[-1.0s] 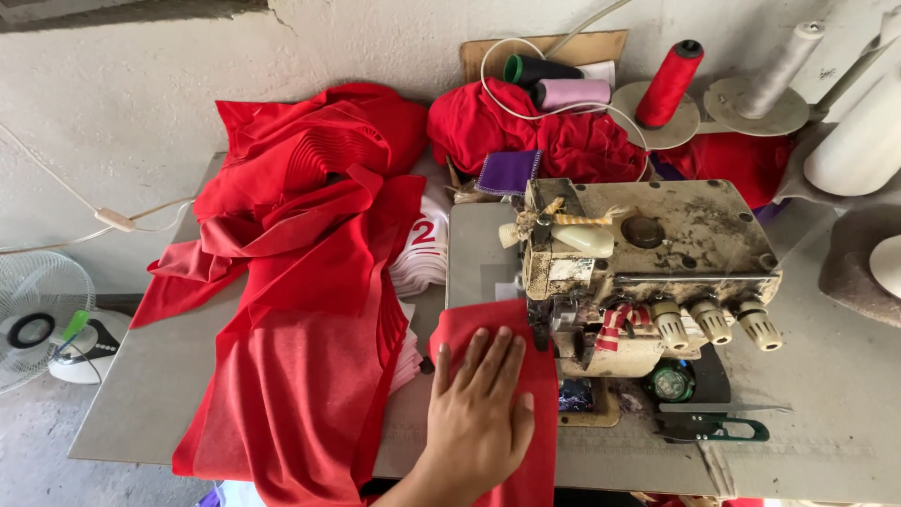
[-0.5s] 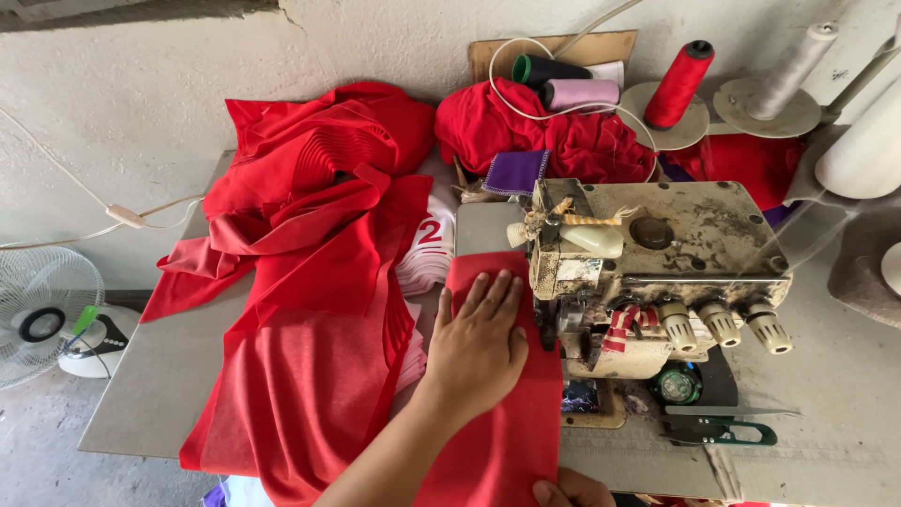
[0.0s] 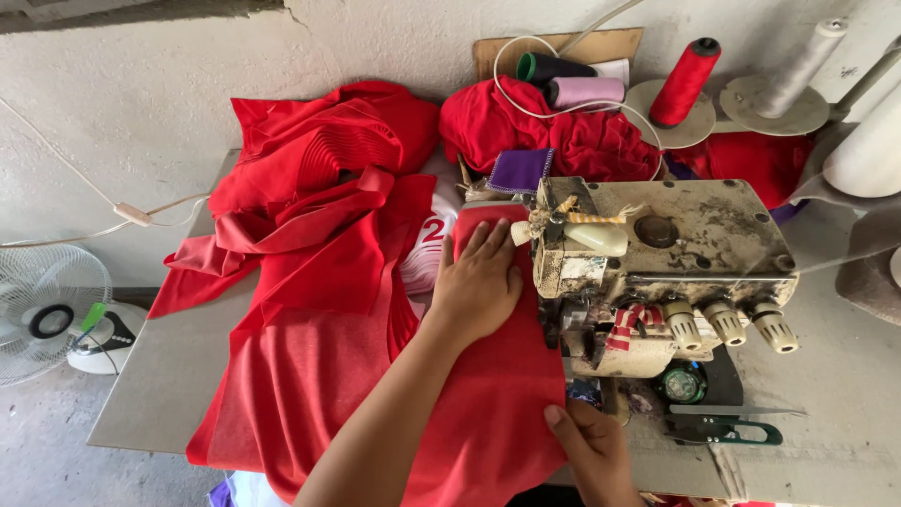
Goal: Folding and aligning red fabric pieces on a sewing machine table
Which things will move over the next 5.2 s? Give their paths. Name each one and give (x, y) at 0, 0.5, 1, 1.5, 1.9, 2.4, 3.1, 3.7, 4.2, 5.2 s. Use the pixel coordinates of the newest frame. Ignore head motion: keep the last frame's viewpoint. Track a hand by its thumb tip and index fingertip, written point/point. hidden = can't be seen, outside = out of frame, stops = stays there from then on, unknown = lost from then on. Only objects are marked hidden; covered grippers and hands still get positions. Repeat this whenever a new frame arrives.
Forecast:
red fabric piece: (496, 377) (498, 360) (495, 365) (498, 368) (497, 370) (505, 367) (496, 333) (493, 307) (480, 398) (438, 469)
left hand: (518, 270)/(513, 234) (502, 425)/(508, 405) (571, 490)/(548, 480) (545, 506)/(525, 485) (503, 490)/(506, 467) (524, 474)/(533, 466) (484, 393)/(516, 371) (520, 340)/(503, 303) (540, 459)/(483, 393) (481, 487)/(474, 450)
right hand: (550, 407)/(571, 439) (551, 478)/(543, 482) (539, 465)/(543, 473) (536, 485)/(545, 492) (548, 490)/(541, 493) (549, 458)/(547, 448) (544, 400)/(551, 379) (542, 407)/(554, 359) (533, 421)/(511, 410) (542, 461)/(542, 431)

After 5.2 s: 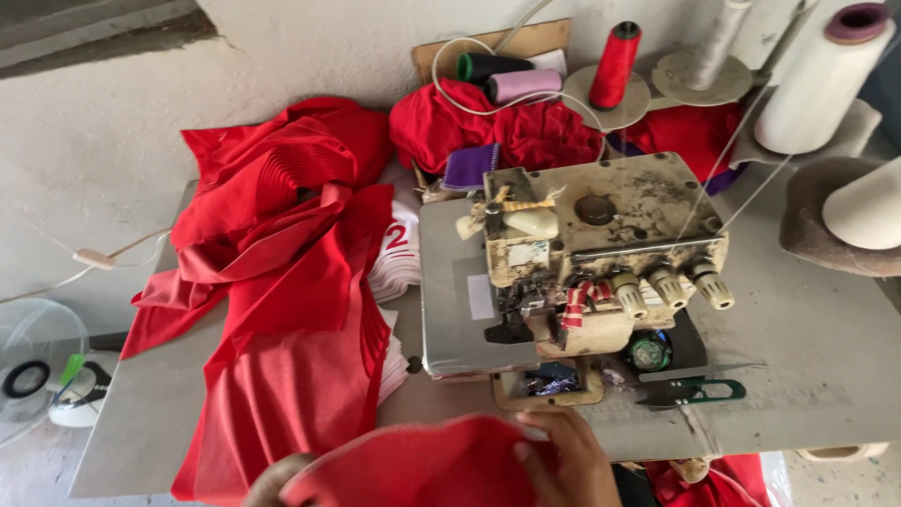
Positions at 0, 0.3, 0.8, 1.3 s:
red fabric piece: (422, 468) (484, 479) (529, 462) (511, 458)
left hand: (466, 480)/(457, 444) (506, 492)/(476, 478) (452, 437)/(470, 454) (460, 443)/(480, 441)
right hand: (522, 445)/(520, 416) (485, 500)/(500, 495) (594, 415)/(586, 399) (537, 421)/(524, 418)

